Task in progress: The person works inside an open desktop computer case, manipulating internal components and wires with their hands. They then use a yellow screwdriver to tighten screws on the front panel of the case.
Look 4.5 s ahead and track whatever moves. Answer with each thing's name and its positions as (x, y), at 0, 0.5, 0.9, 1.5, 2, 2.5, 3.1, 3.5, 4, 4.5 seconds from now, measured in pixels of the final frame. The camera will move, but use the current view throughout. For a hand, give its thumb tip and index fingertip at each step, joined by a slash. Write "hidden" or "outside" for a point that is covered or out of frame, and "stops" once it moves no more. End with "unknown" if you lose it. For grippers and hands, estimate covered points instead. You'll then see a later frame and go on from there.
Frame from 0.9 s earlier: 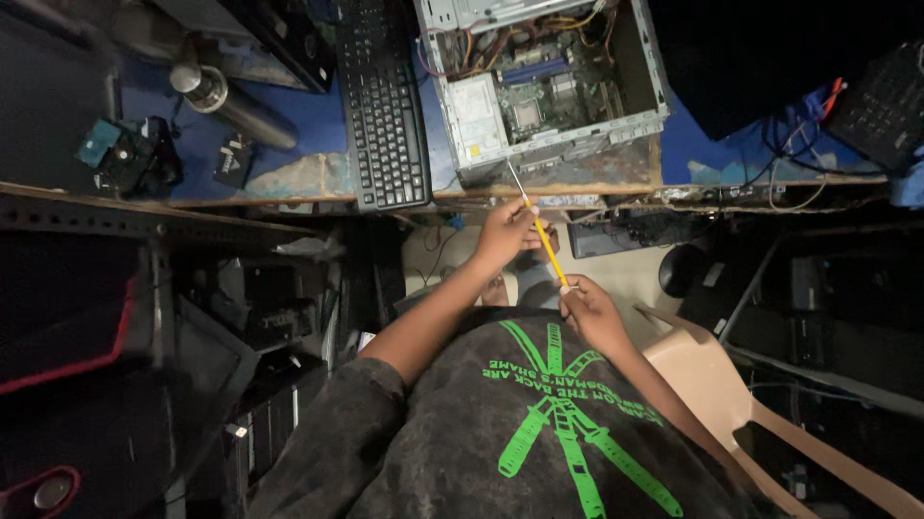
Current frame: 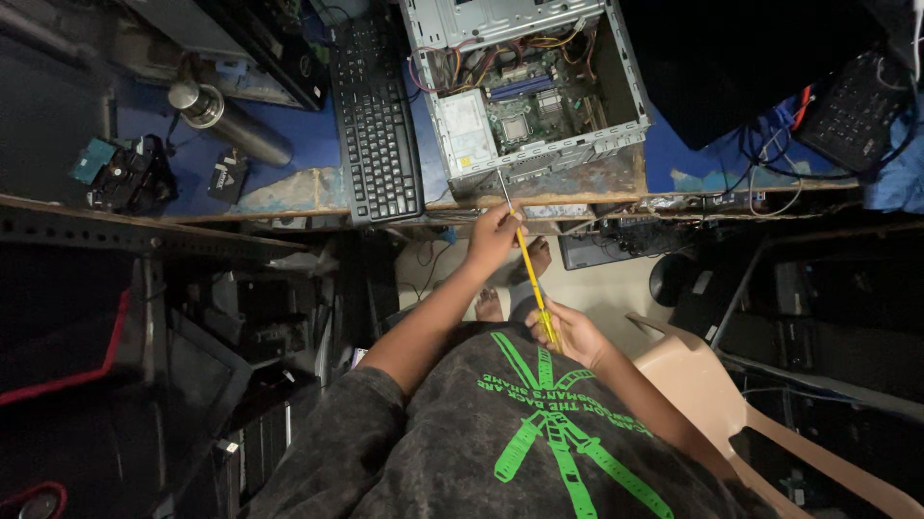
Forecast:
left hand: (518, 217)/(523, 208) (515, 212)/(521, 201) (515, 211)/(519, 207) (516, 212)/(519, 202) (514, 210)/(512, 194) (508, 210)/(512, 191) (493, 170)/(498, 174) stops
right hand: (550, 298)/(531, 319) (553, 300)/(537, 323) (535, 310)/(538, 318) (543, 312)/(537, 312) (546, 309)/(535, 313) (556, 312)/(539, 309) (542, 308)/(539, 295) (553, 314)/(542, 290) (552, 310)/(560, 285) (562, 317)/(568, 293)

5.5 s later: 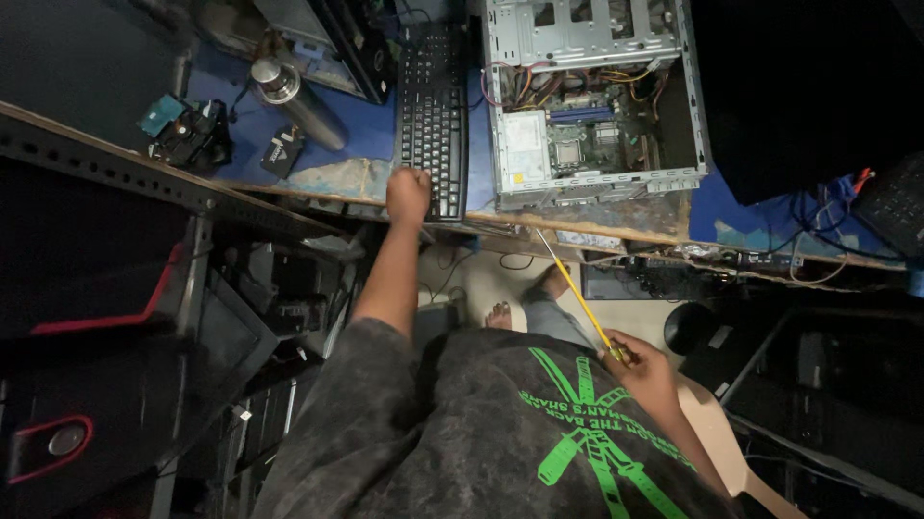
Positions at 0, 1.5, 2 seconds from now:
yellow screwdriver: (580, 297) (542, 279) (540, 280)
left hand: (428, 172)/(422, 179) (530, 248)/(528, 235) (530, 248)/(531, 235)
right hand: (602, 355)/(606, 335) (554, 321)/(545, 317) (549, 322)/(542, 318)

